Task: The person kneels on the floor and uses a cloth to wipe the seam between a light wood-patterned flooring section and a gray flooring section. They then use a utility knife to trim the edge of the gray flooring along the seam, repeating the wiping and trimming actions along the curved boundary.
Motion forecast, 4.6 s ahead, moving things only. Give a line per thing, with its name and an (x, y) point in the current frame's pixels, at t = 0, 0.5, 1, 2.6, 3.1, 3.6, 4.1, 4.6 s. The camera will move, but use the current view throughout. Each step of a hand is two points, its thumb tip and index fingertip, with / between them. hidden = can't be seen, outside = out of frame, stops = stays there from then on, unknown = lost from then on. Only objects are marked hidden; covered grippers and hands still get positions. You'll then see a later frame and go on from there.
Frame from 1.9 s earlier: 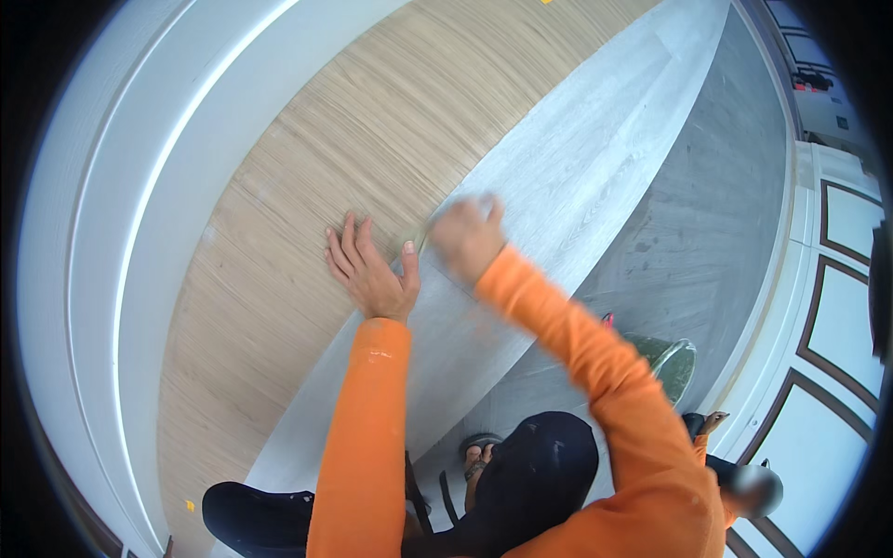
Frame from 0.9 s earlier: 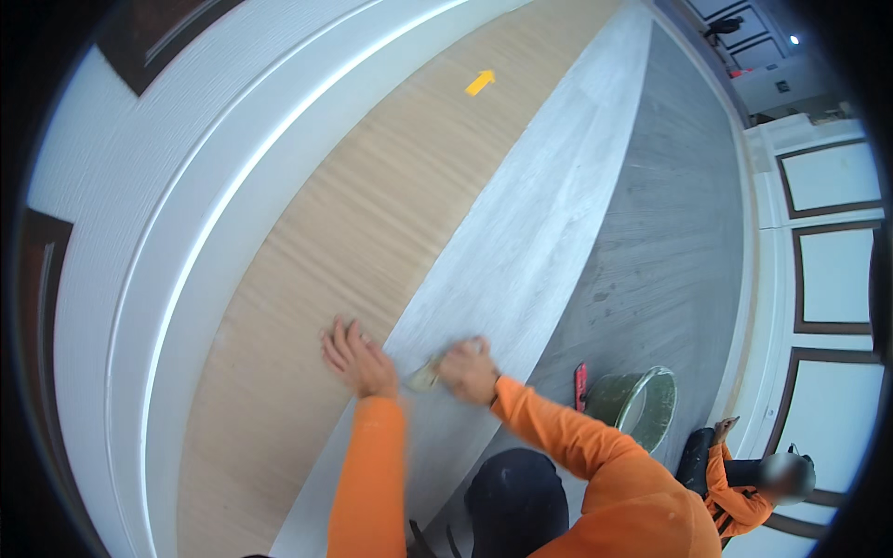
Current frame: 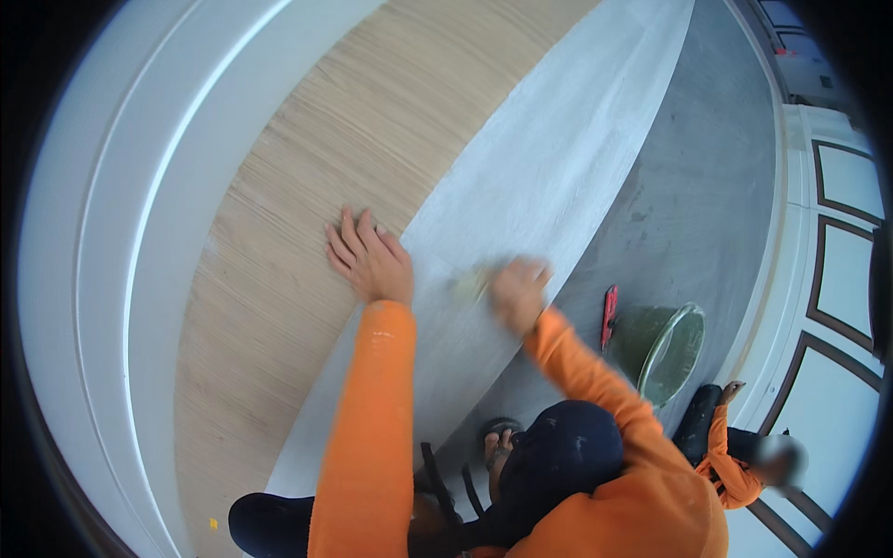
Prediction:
crumpled beige cloth: (474, 283) (492, 220) (529, 173) hidden hidden (479, 254) (548, 165) (532, 151)
right hand: (505, 296)/(503, 288) (517, 228)/(514, 215) (553, 188)/(547, 178) (491, 184)/(499, 181) (501, 200)/(501, 180) (468, 280)/(473, 249) (551, 180)/(534, 159) (538, 161)/(526, 148)

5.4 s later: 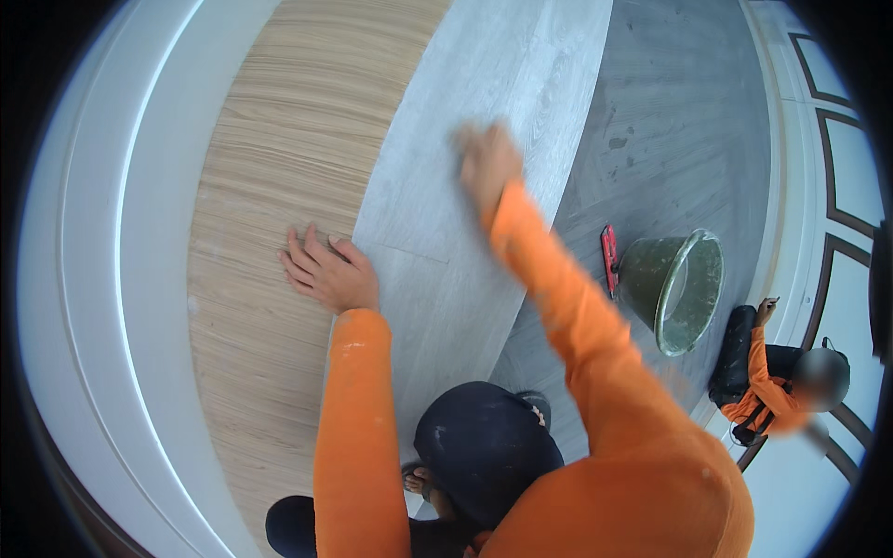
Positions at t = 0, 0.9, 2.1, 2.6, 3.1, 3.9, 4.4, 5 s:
crumpled beige cloth: hidden (398, 272) (488, 57) (458, 148) (433, 350) (420, 319) stops
red utility knife: (610, 259) (610, 259) (610, 259) (610, 259) (610, 259) (610, 259) (606, 239) (411, 204)
right hand: (471, 146)/(460, 135) (429, 266)/(401, 261) (502, 82)/(496, 73) (485, 162)/(479, 158) (463, 337)/(444, 335) (486, 319)/(486, 290) (604, 243)/(605, 219) (431, 203)/(421, 185)

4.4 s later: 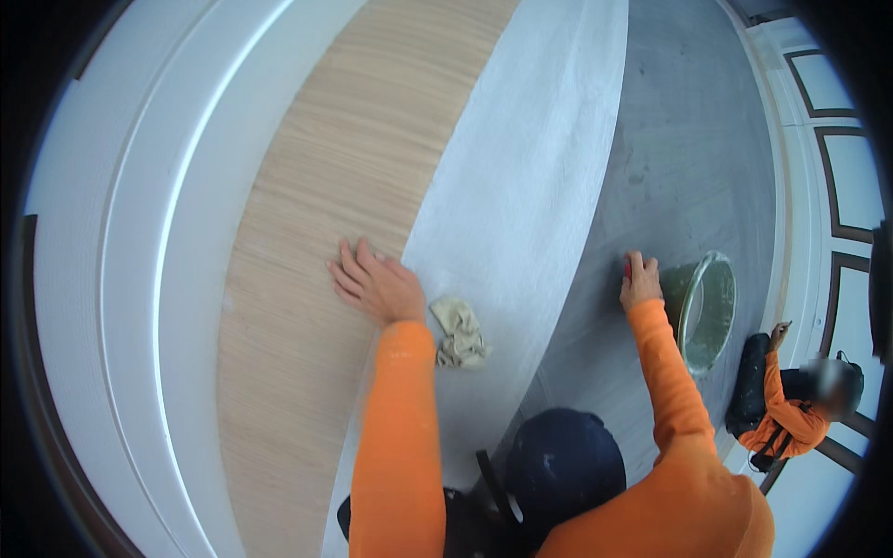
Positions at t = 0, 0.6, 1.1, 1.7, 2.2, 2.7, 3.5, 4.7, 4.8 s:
red utility knife: (628, 269) (460, 225) (454, 217) (443, 222) (442, 218) (439, 221) (443, 212) stops
right hand: (626, 274)/(626, 250) (477, 227)/(465, 213) (454, 236)/(459, 201) (442, 241)/(448, 207) (443, 235)/(447, 202) stops

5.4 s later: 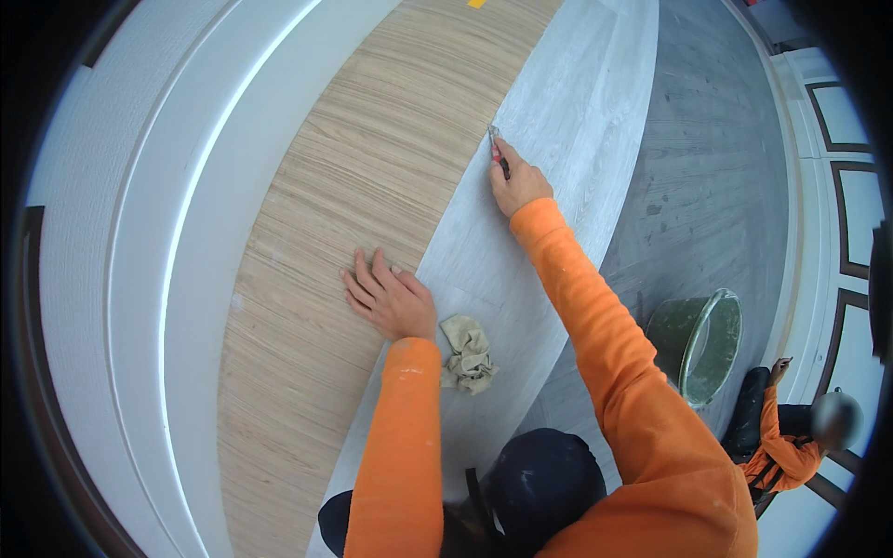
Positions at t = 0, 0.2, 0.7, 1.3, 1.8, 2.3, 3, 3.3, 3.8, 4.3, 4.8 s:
red utility knife: (500, 152) (496, 153) (499, 151) (489, 175) (484, 182) (482, 182) (476, 183) (476, 178) (478, 180) (486, 160) (483, 165)
right hand: (499, 157)/(502, 137) (497, 161)/(498, 140) (496, 162)/(501, 142) (489, 187)/(490, 161) (484, 199)/(486, 173) (475, 197)/(485, 168) (473, 198)/(480, 172) (474, 194)/(480, 170) (474, 192)/(482, 168) (482, 169)/(491, 149) (480, 174)/(488, 153)

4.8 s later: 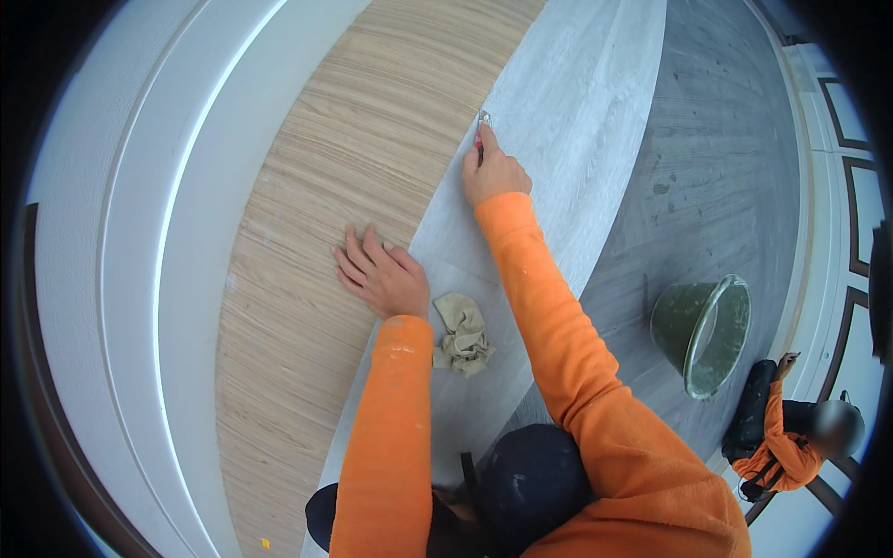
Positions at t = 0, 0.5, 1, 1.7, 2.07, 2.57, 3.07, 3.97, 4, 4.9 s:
red utility knife: (480, 139) (482, 135) (486, 129) (487, 123) (488, 123) (489, 119) stops
right hand: (477, 148)/(486, 127) (478, 147)/(486, 128) (479, 141)/(488, 123) (485, 136)/(493, 118) (483, 134)/(492, 117) (484, 131)/(493, 112) (483, 129)/(492, 112) (485, 123)/(494, 107) stops

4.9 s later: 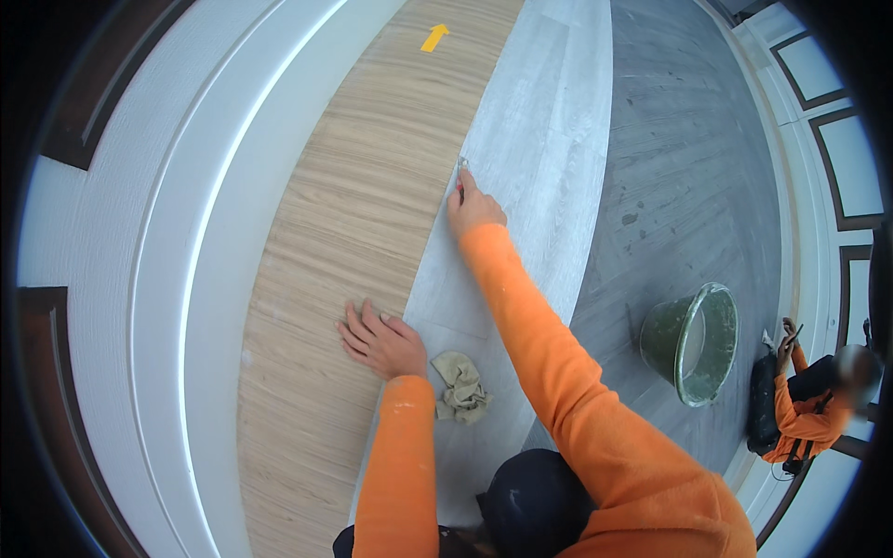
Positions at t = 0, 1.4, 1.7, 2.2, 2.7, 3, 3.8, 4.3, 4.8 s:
crumpled beige cloth: (462, 389) (462, 389) (462, 389) (457, 452) (474, 289) (477, 287) (453, 334) (511, 195) (527, 253)
red utility knife: (460, 180) (556, 421) (535, 389) (579, 425) (625, 463) (630, 488) (636, 511) (636, 504) (637, 518)
left hand: (385, 318)/(365, 301) (383, 302)/(360, 288) (402, 330)/(369, 302) (442, 451)/(455, 436) (453, 262)/(457, 243) (465, 277)/(464, 252) (425, 331)/(437, 327) (498, 183)/(498, 181) (500, 239)/(508, 241)
right hand: (459, 191)/(466, 173) (555, 438)/(557, 417) (537, 400)/(537, 373) (580, 437)/(582, 414) (621, 473)/(630, 454) (624, 497)/(633, 482) (632, 517)/(639, 505) (630, 512)/(638, 500) (627, 522)/(636, 511)

